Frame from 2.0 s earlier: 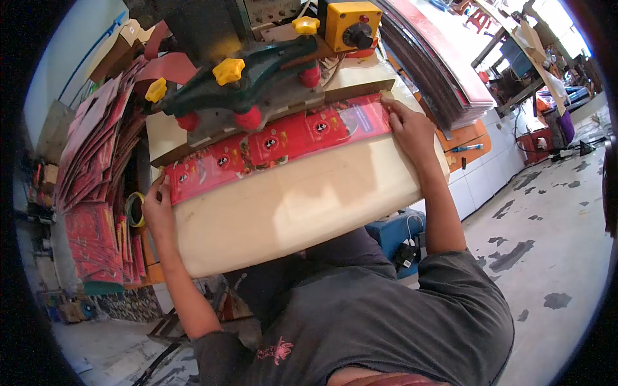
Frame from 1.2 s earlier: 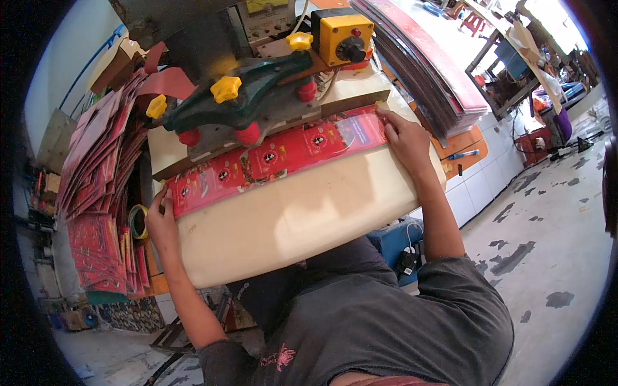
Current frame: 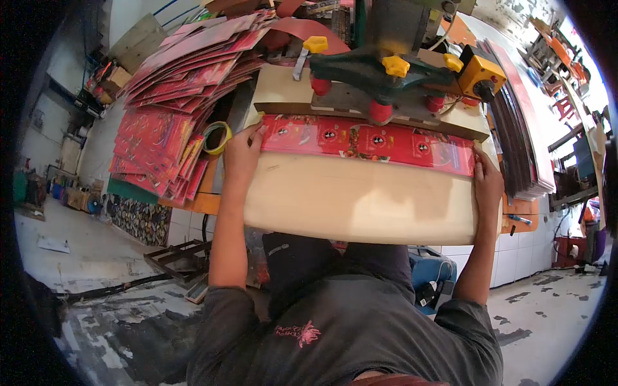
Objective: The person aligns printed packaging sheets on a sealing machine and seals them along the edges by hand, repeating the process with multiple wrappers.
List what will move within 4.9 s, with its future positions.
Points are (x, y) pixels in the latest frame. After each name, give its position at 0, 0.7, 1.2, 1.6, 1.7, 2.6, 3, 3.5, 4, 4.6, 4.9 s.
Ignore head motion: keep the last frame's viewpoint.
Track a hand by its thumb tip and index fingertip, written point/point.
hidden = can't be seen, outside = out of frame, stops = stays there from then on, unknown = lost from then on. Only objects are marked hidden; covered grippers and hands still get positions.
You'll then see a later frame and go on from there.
left hand: (262, 128)/(257, 124) (265, 156)/(262, 147) (265, 159)/(261, 152) (264, 157)/(260, 151) (266, 157)/(262, 153) (268, 156)/(262, 152) (267, 156)/(261, 152) (266, 156)/(262, 151) (265, 157)/(260, 153) (276, 158)/(272, 137) (275, 157)/(267, 134)
right hand: (478, 161)/(477, 147) (473, 179)/(475, 173) stops

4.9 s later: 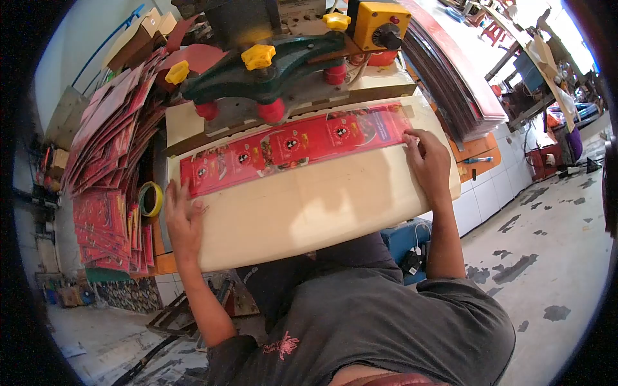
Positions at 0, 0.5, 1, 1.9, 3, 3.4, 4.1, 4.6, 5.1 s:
red printed packaging sheet in clear sleeve: (293, 144) (293, 143) (293, 142) (276, 163) (293, 162) (295, 162) (295, 150) (288, 148) (296, 157)
left hand: (199, 201)/(186, 181) (199, 204)/(181, 181) (192, 206)/(180, 185) (154, 204)/(153, 199) (167, 208)/(172, 218) (168, 208)/(173, 219) (169, 205)/(172, 220) (166, 206)/(171, 217) (173, 208)/(178, 200)
right hand: (409, 138)/(412, 135) (416, 130)/(416, 126) (419, 129)/(416, 124) (413, 145)/(411, 143) (168, 189)/(166, 180) (168, 182)/(172, 178) (172, 178)/(170, 173) (164, 181)/(163, 175) (173, 194)/(173, 189)

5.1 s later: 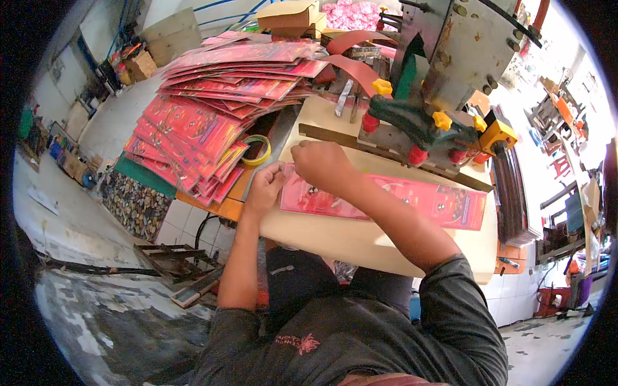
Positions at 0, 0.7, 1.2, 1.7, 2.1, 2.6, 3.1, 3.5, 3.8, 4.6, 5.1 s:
red printed packaging sheet in clear sleeve: (382, 197) (382, 198) (382, 197) (386, 201) (386, 199) (375, 207) (383, 210) (380, 210) (383, 211) (374, 218) (377, 220)
thin clear plastic trim strip: hidden hidden hidden hidden (302, 164) (358, 188) (466, 206) (445, 211) (440, 216) (484, 224) (547, 263)
left hand: (289, 171)/(295, 168) (290, 171)/(293, 172) (290, 170)/(293, 169) (295, 179)/(299, 179) (299, 177)/(298, 180) (282, 163)/(285, 170) (279, 163)/(281, 170) (276, 165)/(276, 170) (279, 163)/(280, 170) (270, 161)/(269, 169) (274, 160)/(274, 167)
right hand: (301, 160)/(304, 157) (302, 160)/(304, 156) (298, 152)/(306, 149) (287, 175)/(298, 175) (299, 152)/(311, 165) (371, 206)/(380, 207) (497, 213)/(500, 217) (464, 214)/(458, 226) (422, 250)/(428, 254) (523, 223)/(517, 221) (559, 266)/(556, 266)

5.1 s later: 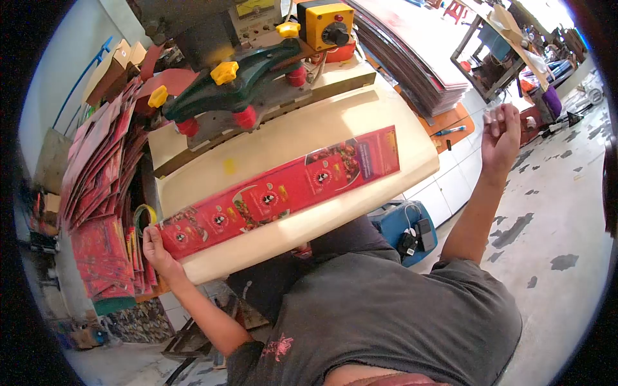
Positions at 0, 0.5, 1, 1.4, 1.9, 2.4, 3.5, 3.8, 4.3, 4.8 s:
red printed packaging sheet in clear sleeve: (275, 194) (269, 190) (276, 187) (278, 187) (277, 187) (276, 188) (217, 239) (183, 242) (131, 240) (84, 153)
thin clear plastic trim strip: (495, 114) (352, 206) (327, 229) (340, 216) (322, 226) (302, 236) hidden hidden hidden hidden
left hand: (151, 226)/(157, 230) (151, 225)/(156, 223) (151, 225)/(157, 226) (152, 225)/(157, 226) (152, 225)/(157, 225) (152, 225)/(157, 221) (111, 267)/(114, 263) (90, 315)/(94, 272) (98, 254)/(94, 237) (78, 171)/(73, 189)
right hand: (513, 110)/(509, 112) (383, 201)/(366, 169) (324, 220)/(314, 220) (332, 206)/(325, 209) (325, 253)/(325, 247) (308, 270)/(293, 258) (363, 150)/(353, 140) (344, 151)/(332, 157) (317, 175)/(310, 173) unknown

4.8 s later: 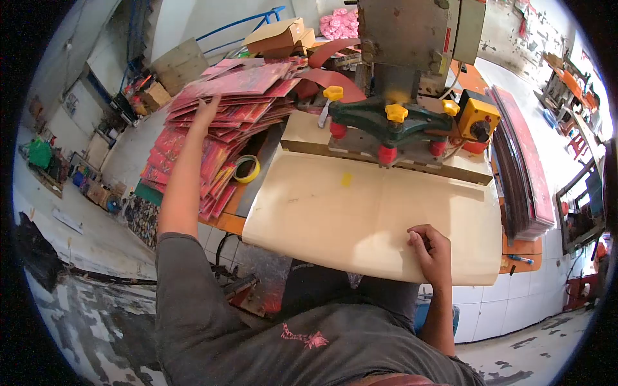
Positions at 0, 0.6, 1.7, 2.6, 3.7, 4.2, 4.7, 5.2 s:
red printed packaging sheet in clear sleeve: (232, 82) (231, 82) (231, 84) (251, 76) stops
red printed packaging sheet in clear sleeve: (533, 154) (533, 154) (533, 154) (533, 154) (531, 156) (532, 161) (537, 167) (536, 167)
left hand: (219, 90)/(201, 98) (235, 96)/(211, 99) (234, 95)/(210, 90) (252, 205)/(244, 177) (282, 226)/(285, 215) (284, 226)/(287, 214) stops

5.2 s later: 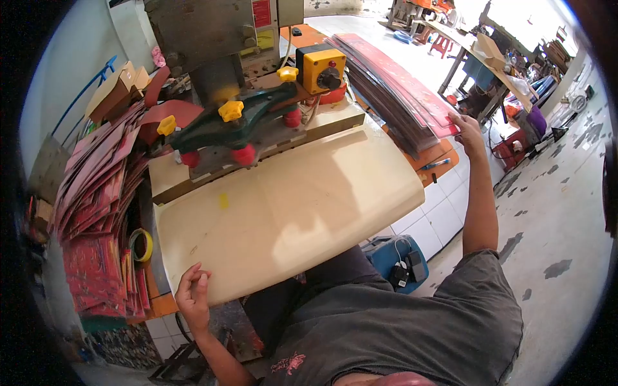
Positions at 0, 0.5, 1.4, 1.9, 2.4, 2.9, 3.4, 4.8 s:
red printed packaging sheet in clear sleeve: (406, 82) (423, 76) (412, 106) (301, 205) (262, 234) (252, 240) (276, 241) (282, 215)
left hand: (203, 277)/(199, 265) (204, 278)/(199, 265) (222, 279)/(222, 257) (165, 282)/(171, 268) (153, 307)/(153, 299) (157, 305)/(161, 291) (157, 285)/(159, 286) (151, 280)/(155, 283)
right hand: (450, 113)/(449, 121) (483, 107)/(481, 107) (508, 168)/(501, 167) (440, 145)/(430, 138) (377, 155)/(366, 155) (390, 158)/(379, 154) (389, 155)/(377, 153) (388, 170)/(386, 152)

